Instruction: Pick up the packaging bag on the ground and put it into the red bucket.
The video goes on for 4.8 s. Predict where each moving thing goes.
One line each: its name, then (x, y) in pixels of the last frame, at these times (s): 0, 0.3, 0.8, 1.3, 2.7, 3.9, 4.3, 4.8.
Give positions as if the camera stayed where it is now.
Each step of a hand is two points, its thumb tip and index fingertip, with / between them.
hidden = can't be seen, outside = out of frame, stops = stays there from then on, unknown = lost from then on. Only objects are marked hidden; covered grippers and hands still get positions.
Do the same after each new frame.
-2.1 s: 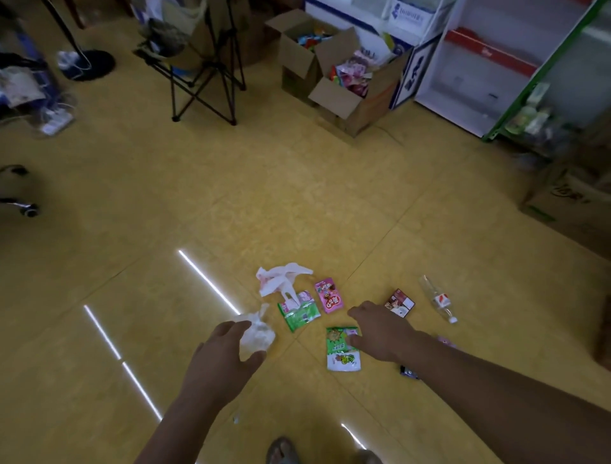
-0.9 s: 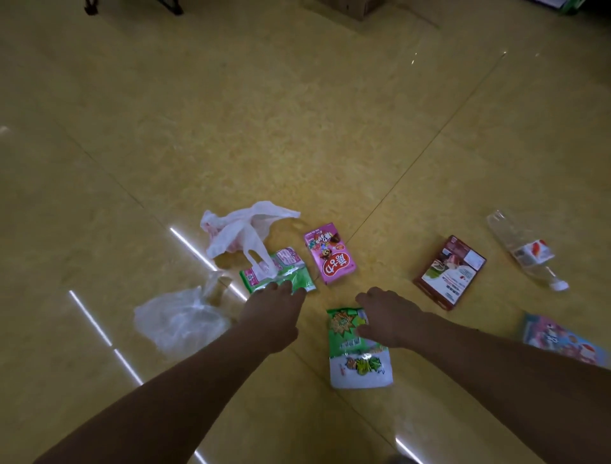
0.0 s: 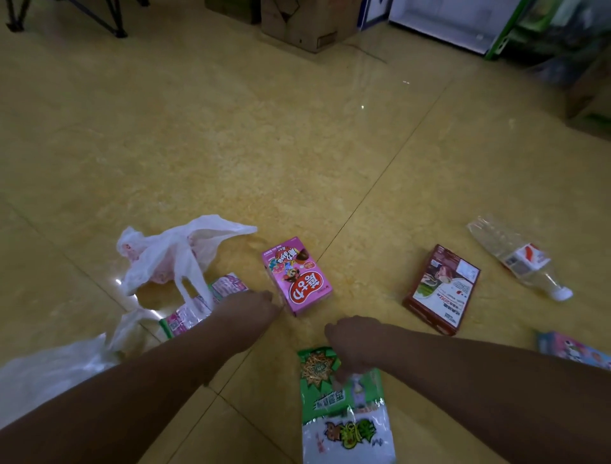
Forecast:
green and pink snack bag: (205, 306) (226, 329) (248, 324) (266, 299) hidden hidden hidden hidden
green and white snack bag: (344, 407) (344, 406) (342, 361) (351, 320) hidden hidden hidden hidden
left hand: (259, 312)/(269, 304) (262, 301)/(264, 298) (277, 297)/(277, 286) (280, 261)/(265, 247) unknown
right hand: (335, 386)/(338, 341) (329, 379)/(353, 359) (334, 331)/(338, 313) (349, 286)/(363, 281) (246, 82)/(175, 120) unknown

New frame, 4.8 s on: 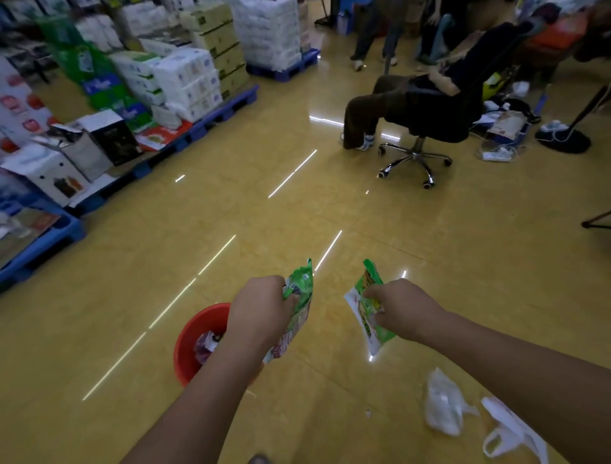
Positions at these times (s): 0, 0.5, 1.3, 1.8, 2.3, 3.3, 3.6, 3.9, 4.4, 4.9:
green and pink snack bag: (296, 306) (212, 297) (159, 332) (179, 352) (197, 345) (200, 362) (200, 365) (201, 366) stops
green and white snack bag: (368, 309) (262, 287) (204, 298) (214, 309) (198, 312) (202, 327) (206, 327) (210, 331) (222, 333) (222, 333)
left hand: (293, 288)/(273, 301) (185, 276)/(166, 289) (127, 307)/(121, 318) (154, 329)/(151, 332) (182, 351)/(181, 345) (208, 358)/(189, 351) (208, 360)/(191, 352) (209, 359)/(196, 354) (201, 334)/(200, 325) (213, 283)/(206, 273)
right hand: (378, 313)/(362, 294) (270, 288)/(261, 274) (211, 298)/(206, 294) (224, 312)/(216, 311) (222, 322)/(200, 312) (214, 351)/(198, 335) (221, 351)/(204, 330) (222, 354)/(207, 339) (229, 339)/(224, 328) (234, 292)/(231, 284)

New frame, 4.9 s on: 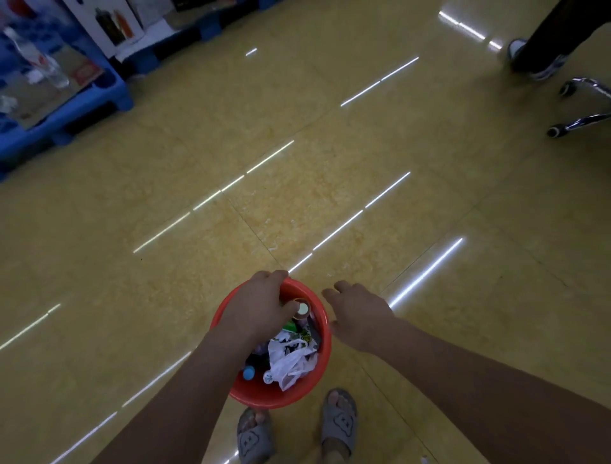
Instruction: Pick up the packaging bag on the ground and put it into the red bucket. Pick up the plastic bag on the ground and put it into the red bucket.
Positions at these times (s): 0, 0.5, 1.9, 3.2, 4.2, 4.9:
left hand: (299, 299)/(288, 266) (327, 296)/(318, 224) unknown
right hand: (328, 316)/(323, 292) (404, 324)/(408, 274) unknown

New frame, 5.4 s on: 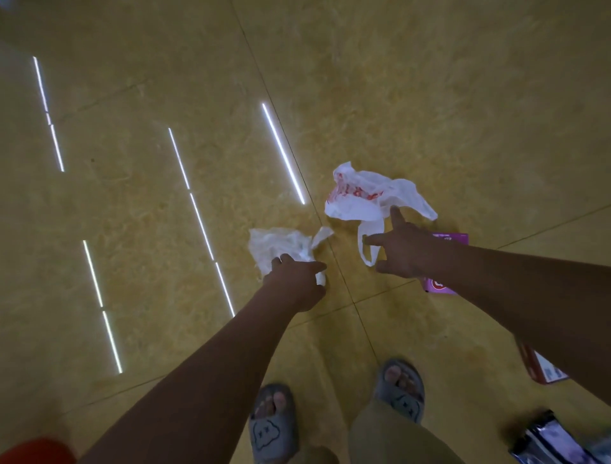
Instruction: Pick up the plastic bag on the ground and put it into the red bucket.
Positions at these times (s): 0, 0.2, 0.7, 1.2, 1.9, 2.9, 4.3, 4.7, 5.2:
clear knotted plastic bag: (283, 249) (283, 249) (285, 244) (290, 251) (212, 290) outside outside outside outside
white plastic bag with red print: (370, 196) (370, 196) (361, 209) (359, 204) (351, 174) outside outside outside outside
left hand: (325, 287)/(324, 262) (329, 284)/(323, 257) (318, 283)/(310, 259) (310, 286)/(299, 263) (203, 323)/(198, 264) unknown
right hand: (371, 264)/(362, 234) (364, 256)/(353, 230) (355, 262)/(358, 239) (355, 265)/(361, 231) (358, 281)/(359, 226) outside outside outside outside

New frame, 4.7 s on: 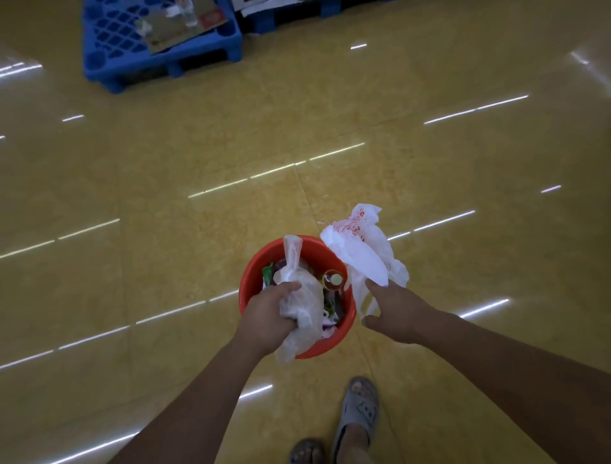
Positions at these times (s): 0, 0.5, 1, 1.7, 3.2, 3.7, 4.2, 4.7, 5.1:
clear knotted plastic bag: (301, 304) (304, 274) (309, 258) (306, 264) (322, 265) stops
white plastic bag with red print: (363, 251) (341, 247) (341, 264) (335, 293) (333, 295) (335, 294) (330, 308) stops
left hand: (293, 323)/(300, 285) (302, 287)/(300, 255) (306, 274)/(307, 248) (307, 285)/(316, 267) (337, 310)/(335, 314) (336, 301)/(336, 302) (351, 272)/(353, 271) (388, 241)/(385, 228) (442, 218)/(432, 195)
right hand: (360, 313)/(359, 282) (340, 304)/(341, 289) (326, 315)/(328, 308) (299, 332)/(303, 333) unknown

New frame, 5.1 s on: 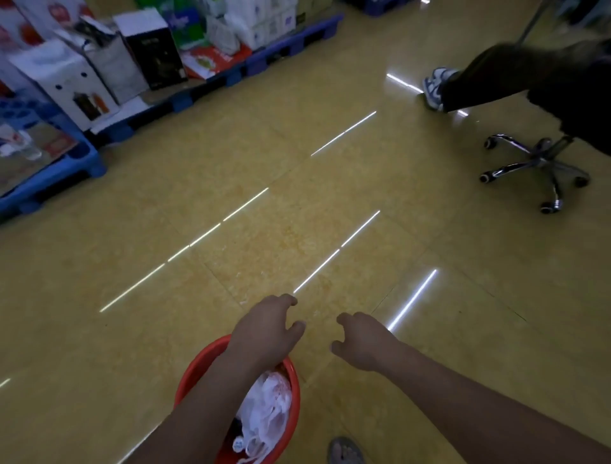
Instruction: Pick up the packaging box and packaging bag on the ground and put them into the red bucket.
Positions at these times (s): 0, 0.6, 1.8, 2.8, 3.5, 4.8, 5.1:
left hand: (307, 315)/(297, 292) (378, 305)/(374, 246) unknown
right hand: (329, 341)/(339, 320) (428, 350)/(454, 317) unknown

